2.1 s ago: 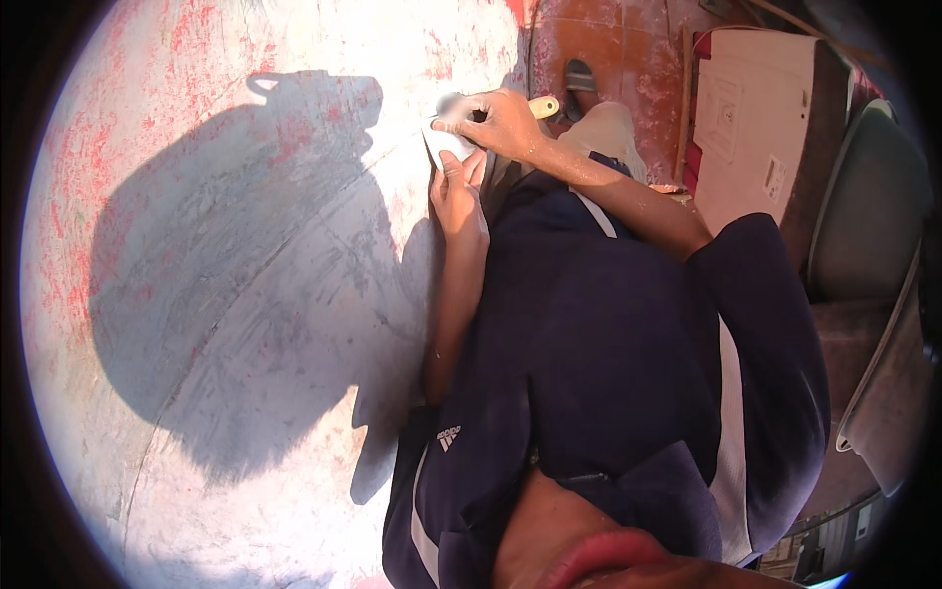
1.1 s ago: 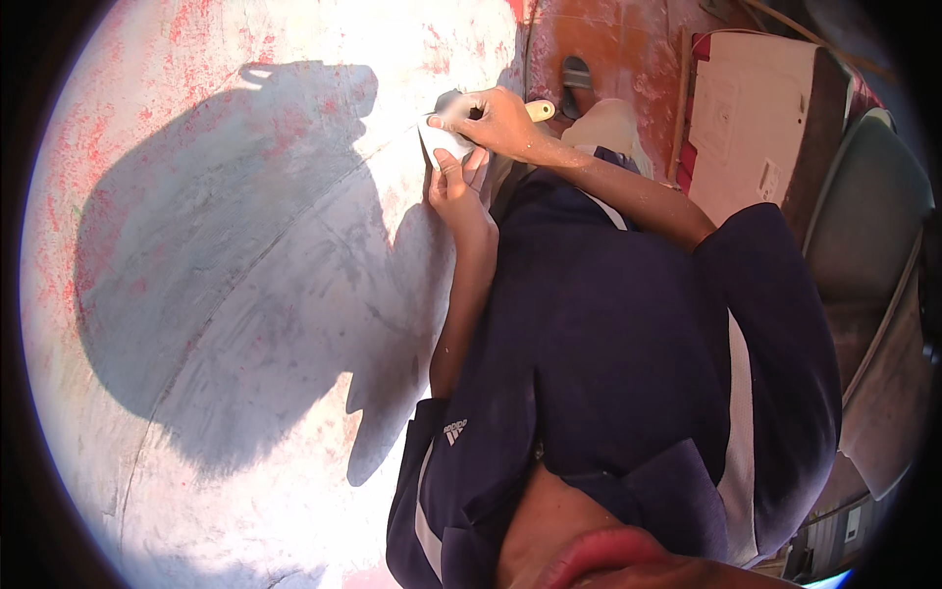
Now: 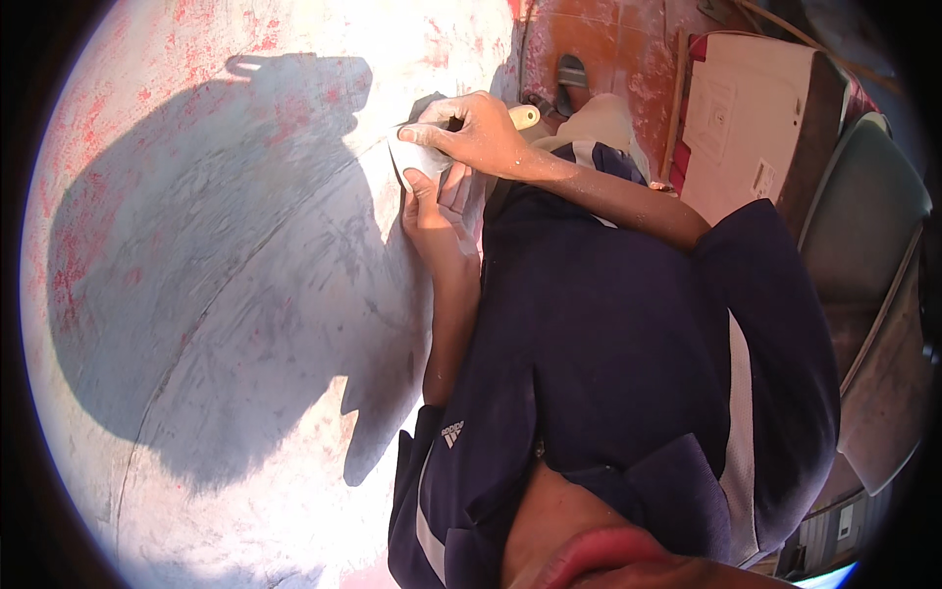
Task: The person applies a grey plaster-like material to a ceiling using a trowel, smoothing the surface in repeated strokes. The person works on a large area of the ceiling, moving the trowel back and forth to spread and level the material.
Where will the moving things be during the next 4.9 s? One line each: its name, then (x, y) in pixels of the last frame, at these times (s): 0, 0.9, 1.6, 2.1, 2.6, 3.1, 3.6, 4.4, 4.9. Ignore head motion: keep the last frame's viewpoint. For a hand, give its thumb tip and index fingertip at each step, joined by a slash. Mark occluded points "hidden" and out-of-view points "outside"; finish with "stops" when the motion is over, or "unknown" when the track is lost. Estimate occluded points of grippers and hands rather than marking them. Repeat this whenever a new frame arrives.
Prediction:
metal scraper with pale yellow handle: (428, 149) (435, 140) (444, 138) (445, 136) (417, 155) (437, 145) (414, 161) (408, 164) (432, 144)
left hand: (409, 169)/(425, 154) (412, 155)/(434, 144) (427, 144)/(442, 138) (421, 148)/(439, 142) (395, 173)/(423, 151) (417, 162)/(442, 149) (391, 185)/(412, 164) (392, 188)/(414, 161) (424, 164)/(437, 149)
right hand: (409, 134)/(426, 137) (417, 128)/(432, 130) (429, 119)/(441, 121) (426, 118)/(446, 124) (398, 136)/(419, 134) (412, 132)/(438, 137) (392, 144)/(414, 143) (385, 151)/(414, 144) (424, 125)/(450, 136)

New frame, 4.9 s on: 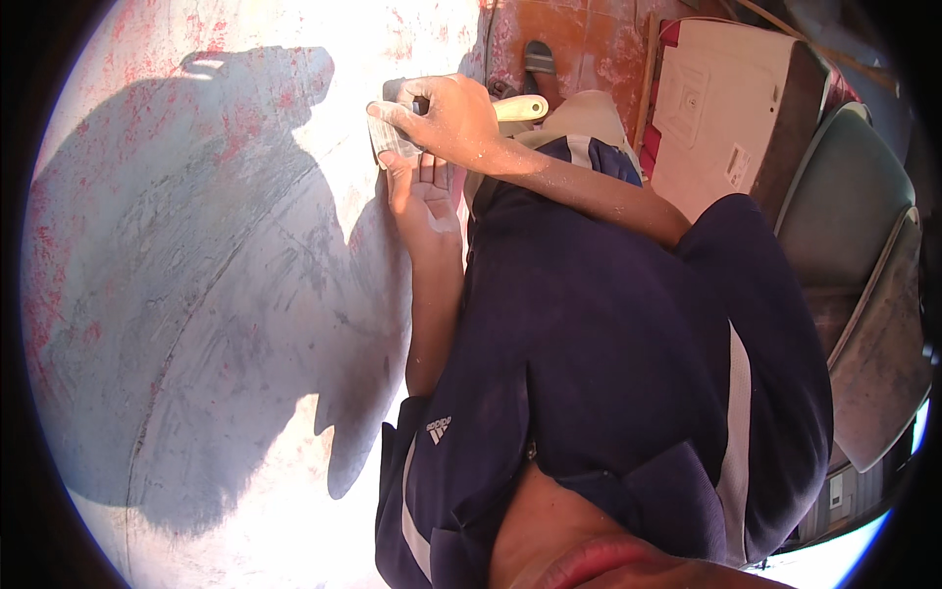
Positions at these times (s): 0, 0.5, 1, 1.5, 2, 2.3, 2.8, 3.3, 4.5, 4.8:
metal scraper with pale yellow handle: (397, 133) (389, 133) (415, 102) (399, 114) (406, 100) (403, 99) (375, 107) (484, 205) (436, 101) (427, 81)
left hand: (390, 154)/(403, 137) (379, 158)/(398, 135) (399, 118)/(412, 107) (385, 135)/(400, 122) (395, 121)/(406, 107) (393, 121)/(404, 105) (371, 129)/(383, 110) (445, 219)/(452, 199) (484, 110)/(514, 96) (467, 85)/(486, 71)
right hand: (389, 111)/(417, 123) (379, 116)/(404, 120) (398, 83)/(420, 83) (381, 97)/(403, 99) (389, 80)/(411, 80) (386, 80)/(408, 80) (357, 96)/(391, 91) (443, 209)/(440, 193) (429, 95)/(456, 82) (418, 80)/(442, 66)

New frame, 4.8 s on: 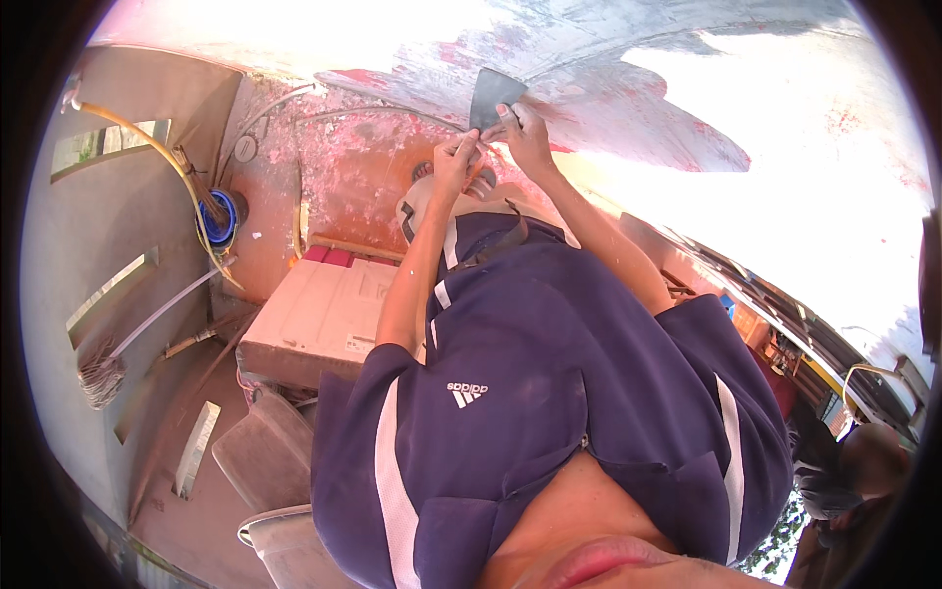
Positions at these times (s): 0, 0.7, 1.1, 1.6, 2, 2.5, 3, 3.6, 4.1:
metal scraper with pale yellow handle: (490, 106) (493, 102) (506, 97) (500, 100) (510, 101) (520, 104) (539, 106) (538, 125) (554, 132)
left hand: (472, 131)/(478, 148) (481, 128)/(486, 145) (489, 125)/(494, 144) (488, 127)/(494, 147) (494, 126)/(496, 150) (506, 132)/(505, 156) (518, 140)/(517, 161) (528, 154)/(531, 179) (548, 166)/(564, 188)
right hand: (500, 105)/(500, 123) (506, 101)/(507, 121) (518, 97)/(514, 117) (515, 99)/(512, 119) (525, 98)/(517, 116) (537, 104)/(526, 120) (554, 112)/(542, 128) (552, 125)/(548, 143) (558, 131)/(552, 135)

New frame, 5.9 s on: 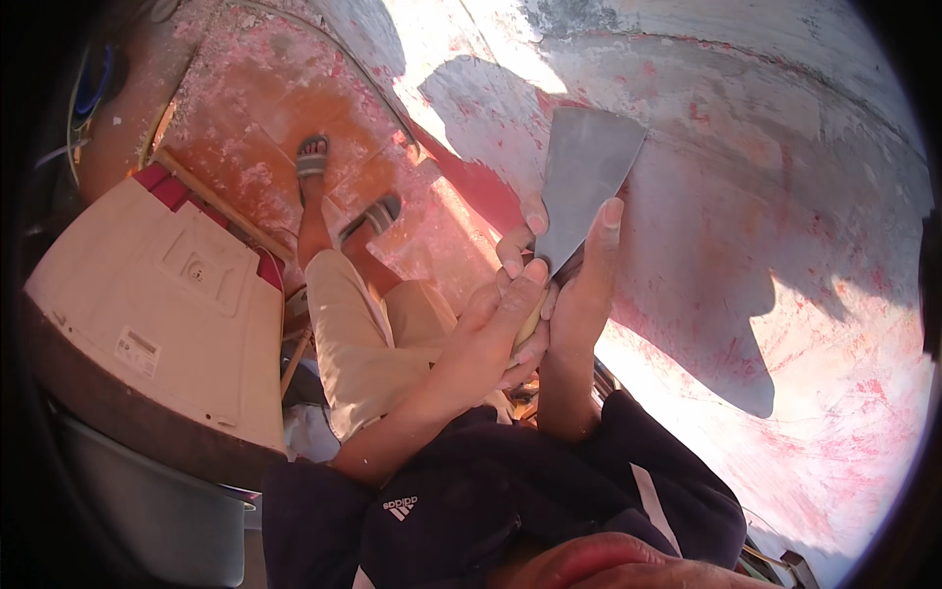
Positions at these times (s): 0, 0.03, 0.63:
metal scraper with pale yellow handle: (575, 199) (575, 197) (592, 213)
left hand: (524, 256)/(554, 297) (523, 255)/(554, 296) (546, 262)/(562, 313)
right hand: (630, 188)/(535, 213) (634, 188)/(538, 210) (652, 204)/(560, 215)

